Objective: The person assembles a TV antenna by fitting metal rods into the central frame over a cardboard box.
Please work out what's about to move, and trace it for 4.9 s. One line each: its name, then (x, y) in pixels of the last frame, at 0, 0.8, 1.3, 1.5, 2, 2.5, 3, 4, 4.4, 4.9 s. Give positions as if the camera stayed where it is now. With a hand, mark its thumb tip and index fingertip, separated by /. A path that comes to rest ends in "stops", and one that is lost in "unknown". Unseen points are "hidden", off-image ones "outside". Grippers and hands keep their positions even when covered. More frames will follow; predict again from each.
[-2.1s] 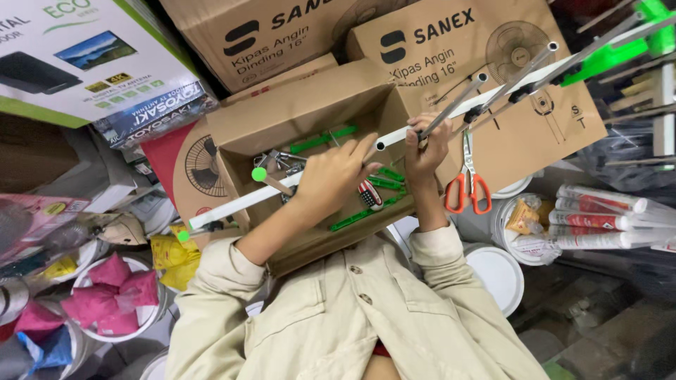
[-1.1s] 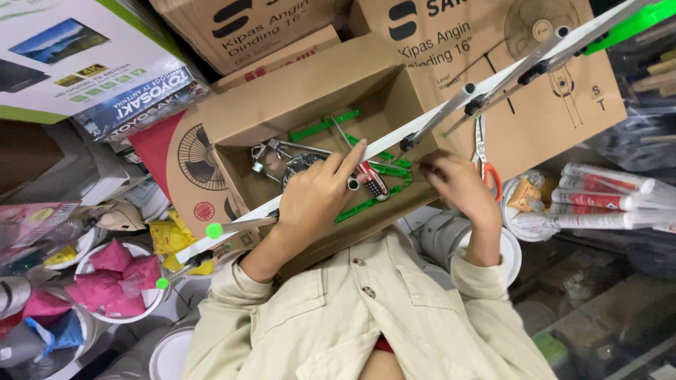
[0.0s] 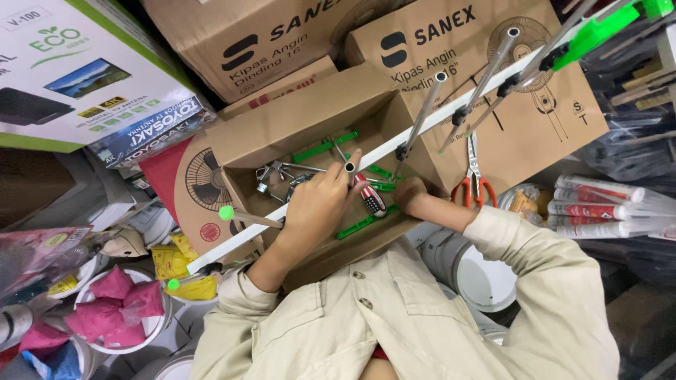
TV antenna with white boom and metal rods: (410, 135) (421, 152) (424, 154) (420, 154) (418, 153) (422, 153) (422, 154) (419, 152) (420, 150) (415, 140)
left hand: (365, 187)/(354, 152) (365, 201)/(377, 159) (370, 200)/(379, 160) (367, 199)/(379, 160) (372, 200)/(377, 159) (366, 203)/(378, 160) (373, 200)/(377, 161) (362, 204)/(375, 160) (378, 205)/(374, 158) (367, 189)/(364, 170)
right hand: (403, 197)/(402, 196) (401, 195)/(401, 190) (390, 198)/(386, 183) (390, 199)/(386, 189) (384, 192)/(379, 182) (393, 192)/(387, 188) (395, 206)/(386, 198) (389, 205)/(379, 194) (410, 205)/(400, 194) (396, 190)/(404, 182)

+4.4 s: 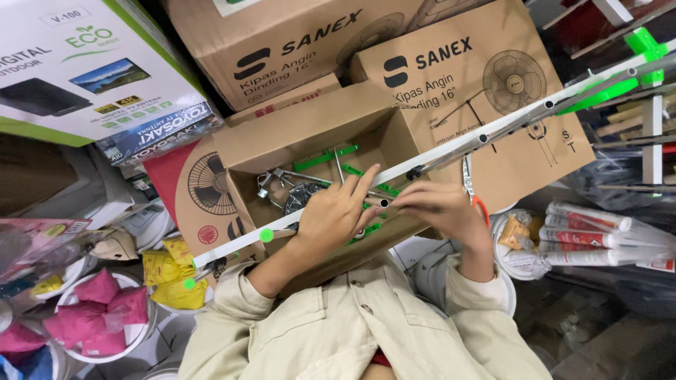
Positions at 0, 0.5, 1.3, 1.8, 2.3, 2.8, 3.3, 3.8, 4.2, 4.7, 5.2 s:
TV antenna with white boom and metal rods: (417, 161) (413, 152) (431, 169) (433, 167) (430, 167) (428, 168) (431, 171) (433, 173) (433, 173) (437, 169) (434, 166)
small green end cap: hidden (394, 191) (414, 222) (412, 225) hidden hidden hidden hidden hidden hidden (388, 213)
left hand: (375, 212)/(374, 167) (366, 196)/(364, 177) (382, 220)/(385, 201) (382, 219)/(384, 202) (369, 224)/(388, 189) (370, 221)/(387, 188) (372, 222)/(390, 192) (375, 221)/(393, 190) (374, 222)/(392, 189) (371, 223)/(395, 185) (378, 211)/(392, 185)
right hand: (406, 213)/(397, 202) (394, 194)/(402, 185) (415, 228)/(420, 222) (406, 238)/(419, 223) (394, 220)/(403, 213) (391, 218)/(404, 205) (414, 223)/(400, 233) (411, 221)/(406, 236) (411, 222)/(405, 237) (410, 218)/(403, 234) (496, 219)/(464, 200)

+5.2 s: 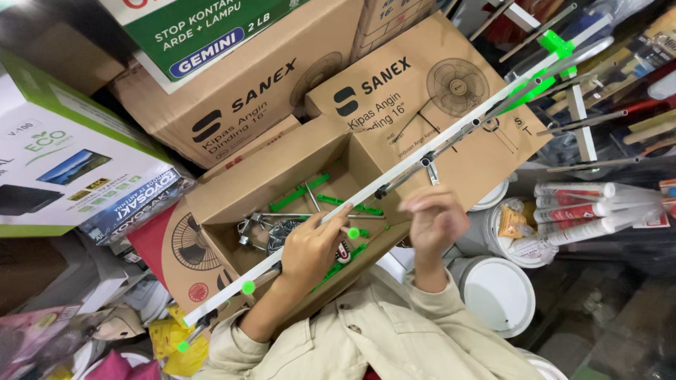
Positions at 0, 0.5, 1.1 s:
TV antenna with white boom and metal rods: (384, 179) (384, 184) (367, 183)
small green end cap: (354, 233) (354, 240) (312, 247)
left hand: (345, 234)/(349, 207) (345, 234)/(349, 206) (313, 241)/(320, 221)
right hand: (445, 217)/(416, 205) (444, 162)/(444, 161) (440, 145)/(420, 138)

